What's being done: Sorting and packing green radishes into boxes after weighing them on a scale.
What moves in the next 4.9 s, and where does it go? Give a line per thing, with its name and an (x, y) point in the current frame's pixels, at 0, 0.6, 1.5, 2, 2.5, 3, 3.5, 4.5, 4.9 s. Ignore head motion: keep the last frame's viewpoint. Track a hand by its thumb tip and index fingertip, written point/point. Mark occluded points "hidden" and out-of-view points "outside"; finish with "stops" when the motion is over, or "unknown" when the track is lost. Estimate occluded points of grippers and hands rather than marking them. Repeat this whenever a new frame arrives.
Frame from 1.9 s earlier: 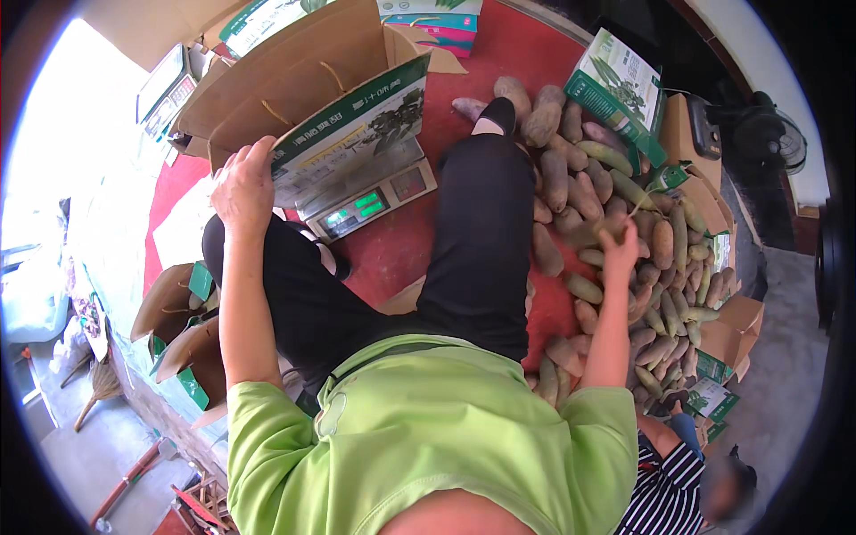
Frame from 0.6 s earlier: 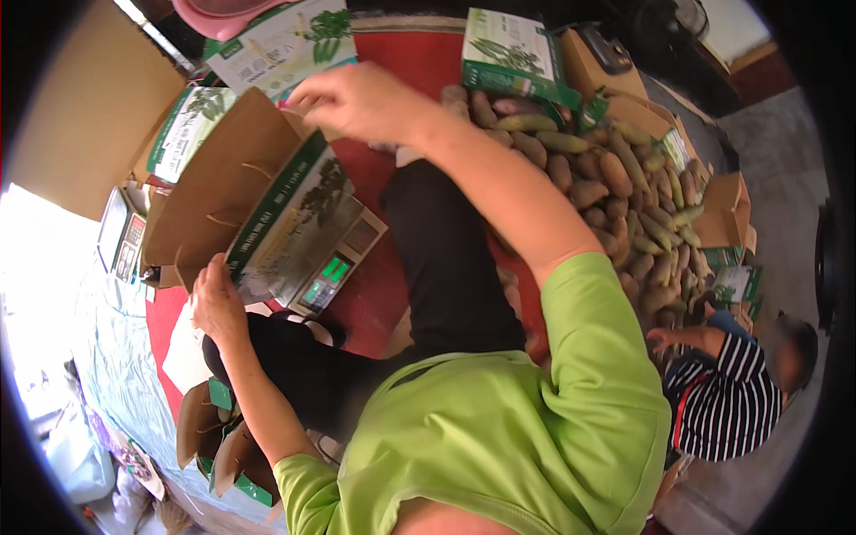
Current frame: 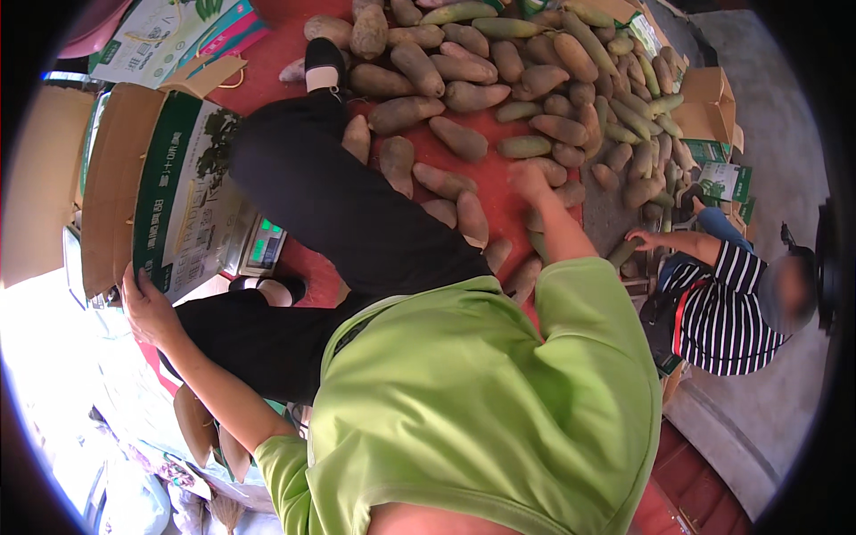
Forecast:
open green and white cardboard box: (160, 194) (153, 194) (152, 197) (161, 206) (154, 207) (137, 215) (139, 218) (157, 192) (156, 198)
tapered mud-brown radish: (444, 181) (444, 181) (441, 183) (421, 175) (444, 180) (434, 103) (112, 114) hidden hidden
right hand: (508, 178)/(505, 173) (481, 213)/(486, 202) (470, 189)/(470, 171) (421, 184)/(421, 166) (446, 186)/(442, 170) (439, 104)/(445, 78) (103, 124)/(88, 90) (496, 133)/(498, 128) (521, 236)/(519, 237)

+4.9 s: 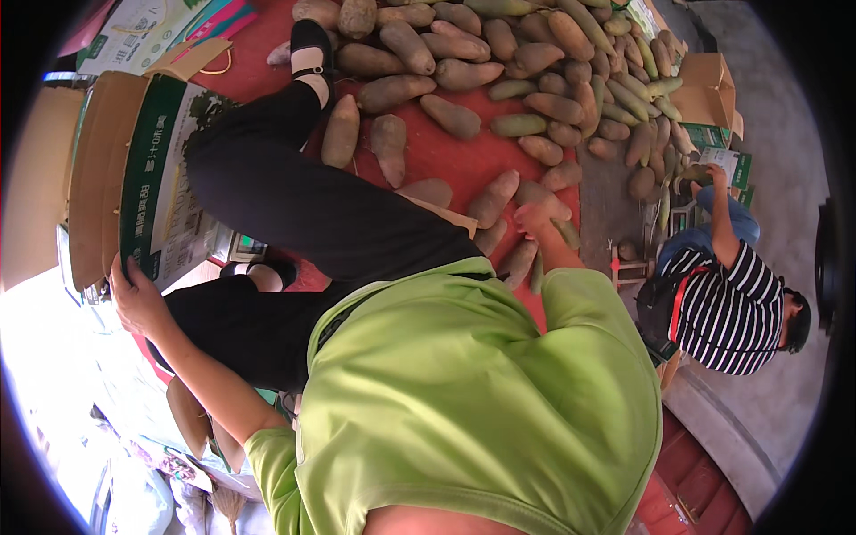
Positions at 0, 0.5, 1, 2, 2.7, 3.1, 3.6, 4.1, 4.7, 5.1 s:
open green and white cardboard box: (144, 185) (141, 184) (141, 185) (138, 181) (141, 183) (137, 185) (119, 211) (119, 218) (149, 180) (143, 174)
long pinkish-brown radish: (492, 198) (492, 198) (475, 165) stops
thick mud-brown radish: (540, 198) (540, 198) (540, 198) (534, 201) (523, 176) (429, 24) (88, 160) (128, 204) hidden hidden
left hand: (127, 261)/(118, 254) (129, 259)/(117, 253) (125, 260)/(117, 254) (125, 263)/(116, 259) (132, 258)/(124, 250) (136, 260)/(131, 252) (152, 274)/(147, 261) (158, 274)/(154, 264) (136, 266)/(130, 258) (131, 259)/(122, 253)
right hand: (520, 217)/(518, 217) (491, 221)/(493, 217) (486, 197)/(484, 186) (550, 211)/(559, 209) (540, 178)/(552, 169) (484, 31)/(492, 10) (125, 105)/(117, 75) (139, 157)/(137, 157) (340, 0)/outside (520, 170)/(517, 165)

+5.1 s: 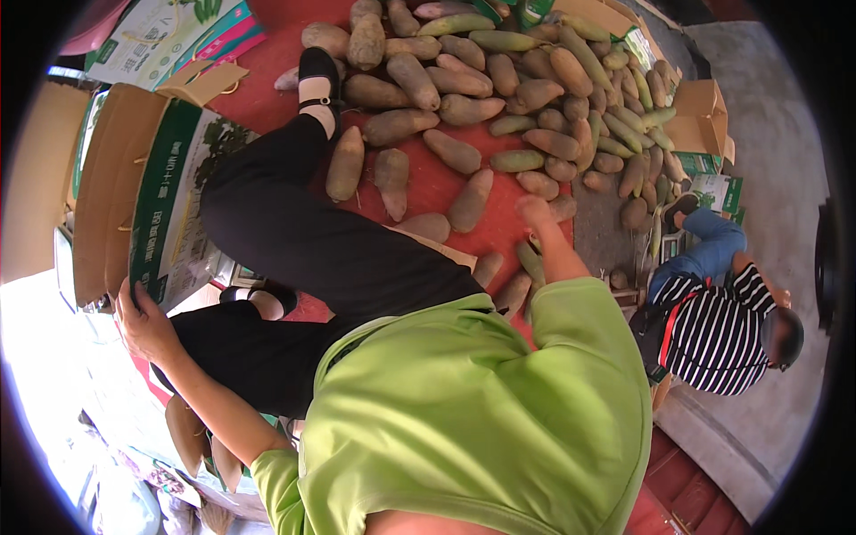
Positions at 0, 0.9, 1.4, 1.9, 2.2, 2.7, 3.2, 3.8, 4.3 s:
open green and white cardboard box: (150, 198) (143, 206) (142, 210) (150, 202) (155, 216) (145, 232) (139, 240) (155, 212) (147, 210)
long green radish: (530, 261) (530, 261) (531, 259) (523, 259) (510, 241) (380, 60) (121, 186) hidden hidden
right hand: (516, 202)/(512, 197) (553, 282)/(560, 275) (536, 287)/(553, 269) (514, 282)/(521, 276) (506, 259)/(507, 256) (421, 122)/(414, 89) (138, 141)/(114, 117) (496, 164)/(494, 156) (503, 272)/(501, 269)

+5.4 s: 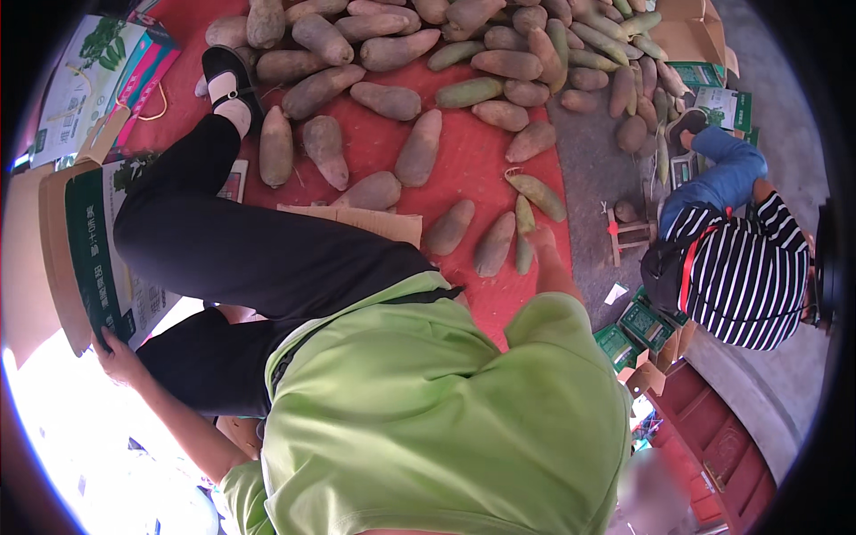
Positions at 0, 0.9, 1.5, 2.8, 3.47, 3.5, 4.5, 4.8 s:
open green and white cardboard box: (96, 257) (90, 259) (98, 254) (102, 255) (105, 241) (105, 239) (98, 248) (103, 256)
curved green radish: (524, 217) (524, 211) (501, 194) (397, 99) (342, 83) stops
green radish with thin root: (538, 195) (538, 195) (538, 195) hidden (434, 171) (435, 171) hidden hidden
right hand: (526, 234)/(535, 226) (515, 223)/(535, 212) (495, 198)/(502, 176) (393, 116)/(392, 81) (404, 108)/(402, 102) (407, 108)/(405, 102) unknown

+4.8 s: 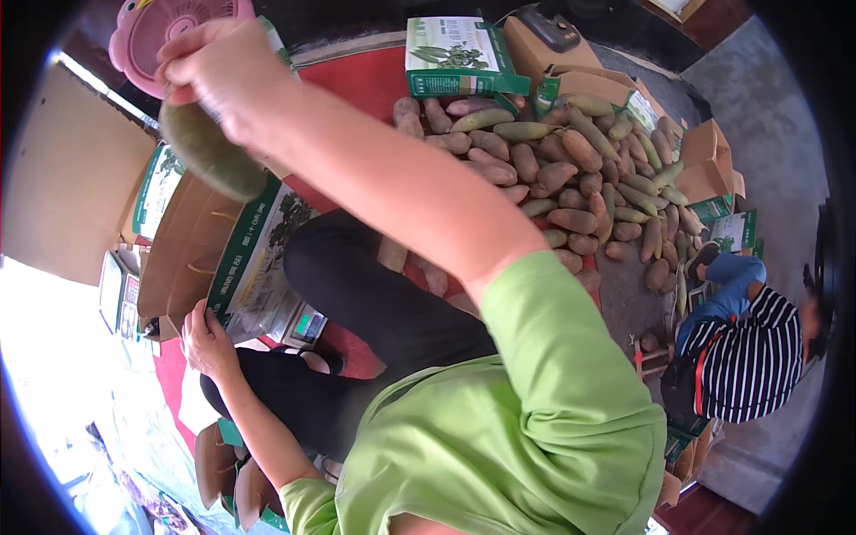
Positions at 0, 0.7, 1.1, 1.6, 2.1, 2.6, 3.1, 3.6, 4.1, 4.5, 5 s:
curved green radish: (454, 214) (454, 214) (454, 214) (454, 214) (454, 214) (441, 191) (463, 214) (408, 110) hidden hidden hidden
left hand: (207, 310)/(203, 300) (203, 312)/(198, 303) (203, 315)/(195, 307) (199, 315)/(192, 307) (196, 315)/(191, 307) (194, 323)/(187, 317) (201, 320)/(198, 308) (202, 317)/(199, 306) (202, 313)/(196, 304) (199, 311)/(193, 303) (192, 314)/(186, 308)
right hand: (169, 71)/(167, 57) (179, 166)/(173, 165) (214, 194)/(205, 192) (495, 232)/(494, 228) (468, 228)/(473, 223) (440, 203)/(447, 186) (461, 215)/(469, 198) (417, 117)/(437, 83) (321, 162)/(323, 139) (494, 231)/(497, 226) (515, 266)/(516, 264)

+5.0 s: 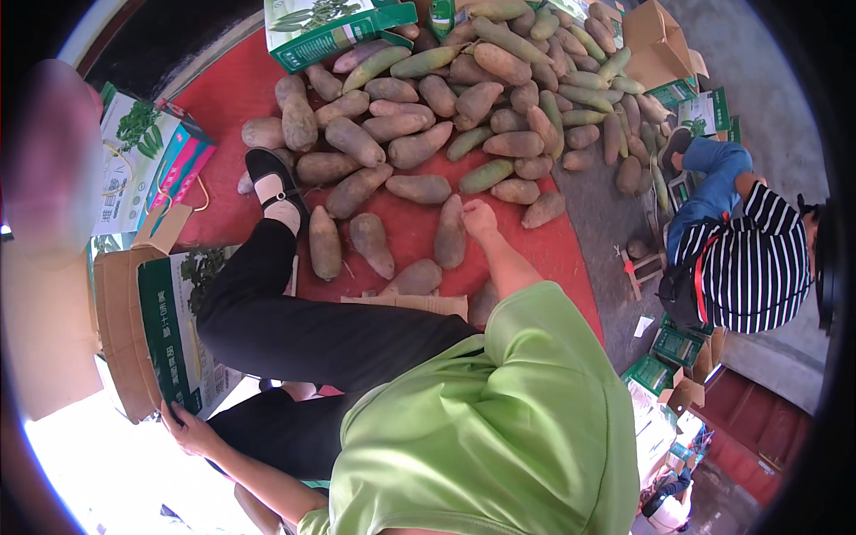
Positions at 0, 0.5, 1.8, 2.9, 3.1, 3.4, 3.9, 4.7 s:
open green and white cardboard box: (163, 332) (163, 334) (155, 340) (168, 338) (169, 334) (177, 350) (150, 372) (148, 384)
short mud-brown radish: (515, 191) (516, 191) hidden (481, 252) (482, 230) (410, 148) (123, 217) (112, 378)
left hand: (170, 406)/(164, 401) (170, 409)/(163, 407) (165, 410)/(161, 411) (176, 410)/(167, 404) (175, 401)/(168, 394) (175, 403)/(168, 395) (190, 413)/(176, 403) (191, 409)/(179, 404)
right hand: (464, 212)/(465, 209) (488, 210)/(490, 200) (499, 245)/(497, 231) (490, 268)/(495, 239) (489, 247)/(494, 218) (413, 163)/(418, 127) (138, 225)/(117, 174) (137, 341)/(108, 340)

